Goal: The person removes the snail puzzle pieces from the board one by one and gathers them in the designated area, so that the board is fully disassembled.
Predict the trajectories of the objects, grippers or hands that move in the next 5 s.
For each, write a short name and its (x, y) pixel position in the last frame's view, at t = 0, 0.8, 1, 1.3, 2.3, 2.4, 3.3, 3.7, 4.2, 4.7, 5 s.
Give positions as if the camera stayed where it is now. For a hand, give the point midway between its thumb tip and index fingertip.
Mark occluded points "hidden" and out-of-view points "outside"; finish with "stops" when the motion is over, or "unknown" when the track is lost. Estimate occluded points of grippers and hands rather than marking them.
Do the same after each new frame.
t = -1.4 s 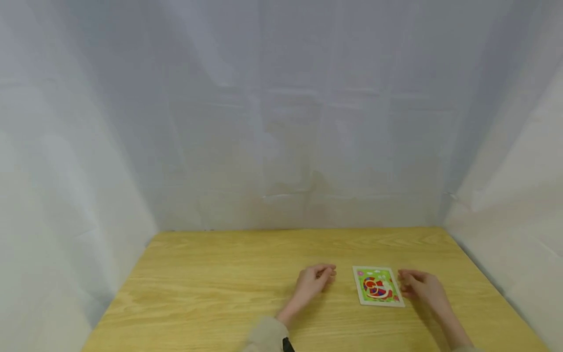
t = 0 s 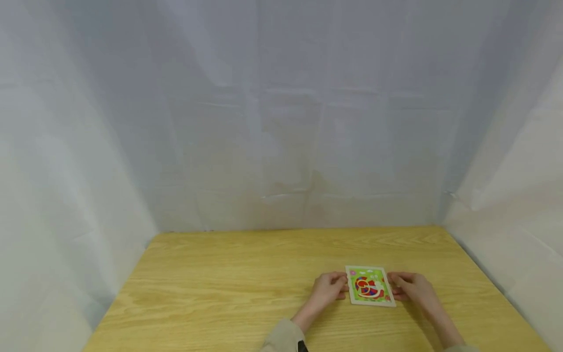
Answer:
wooden snail puzzle board: (369, 286) (355, 287) (352, 287) (346, 288) (330, 288) (329, 288) (313, 291) (306, 291) stops
green puzzle piece with white markings: (376, 275) (363, 276) (360, 276) (355, 277) (338, 277) (337, 277) (322, 279) (316, 279) stops
green puzzle piece with clouds and red tab: (366, 274) (352, 275) (349, 275) (344, 276) (328, 277) (327, 277) (312, 279) (305, 278) stops
green puzzle piece with pink circle: (355, 274) (341, 274) (338, 274) (333, 276) (317, 277) (316, 277) (300, 279) (294, 280) stops
left hand: (337, 273) (324, 275) (322, 275) (316, 276) (301, 278) (299, 278) (283, 280) (276, 280) (274, 282) stops
right hand: (380, 272) (366, 274) (363, 274) (357, 275) (341, 275) (339, 275) (324, 276) (318, 277) (316, 278) (318, 277) (316, 281)

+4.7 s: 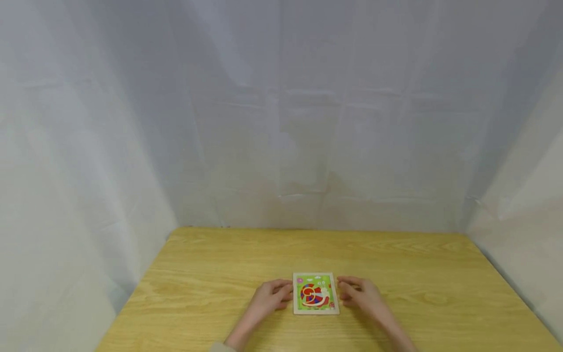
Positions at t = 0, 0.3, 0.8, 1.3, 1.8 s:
left hand: (284, 280) (283, 280) (283, 280) (289, 265) (312, 259)
right hand: (330, 278) (327, 282) (319, 302) (317, 308) (317, 309)

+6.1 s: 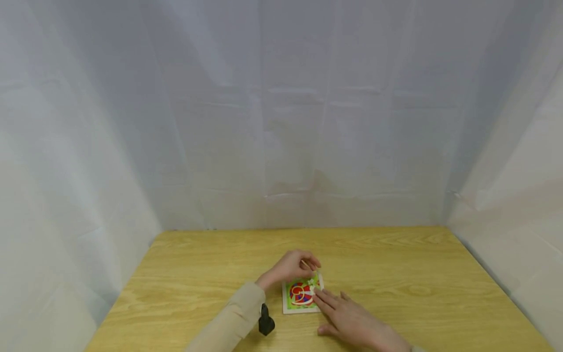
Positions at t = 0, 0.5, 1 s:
green puzzle piece with white markings: (314, 279) (310, 277) (293, 275)
left hand: (309, 267) (305, 266) (286, 263)

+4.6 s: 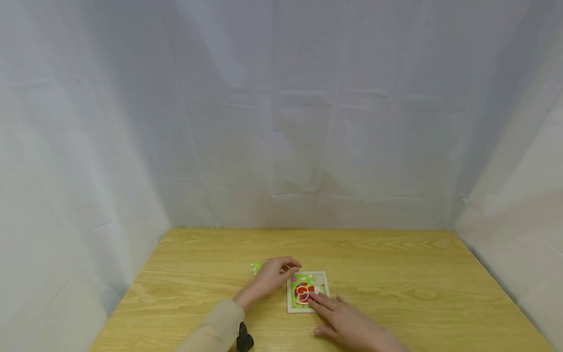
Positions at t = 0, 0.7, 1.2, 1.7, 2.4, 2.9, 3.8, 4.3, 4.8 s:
left hand: (292, 265) (303, 271) (303, 273) (298, 277) (299, 277) (299, 277) (296, 272) (300, 272) (299, 267)

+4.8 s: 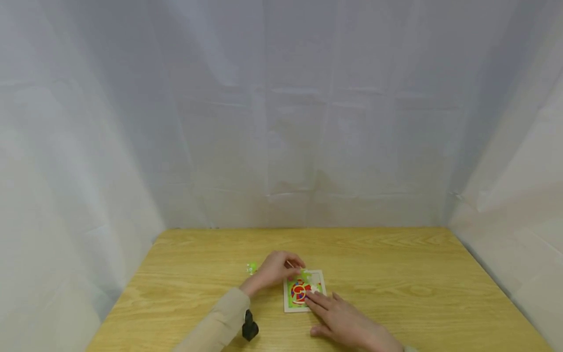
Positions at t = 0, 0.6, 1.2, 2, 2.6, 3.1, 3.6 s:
green puzzle piece with clouds and red tab: (302, 274) (283, 270) (246, 264) (230, 268) (230, 269) (230, 269) hidden
left hand: (295, 266) (277, 262) (240, 256) (225, 262) (224, 255) (239, 247) (257, 242)

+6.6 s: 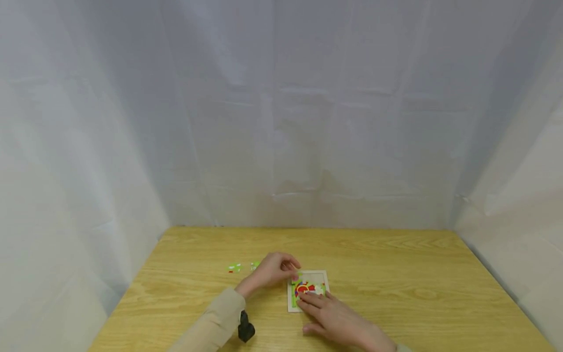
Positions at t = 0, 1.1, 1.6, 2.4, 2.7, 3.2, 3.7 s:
green puzzle piece with pink circle: (296, 279) (280, 277) (251, 271) (213, 267) stops
left hand: (291, 268) (274, 264) (245, 259) (208, 257) (208, 259) (209, 260) (208, 248)

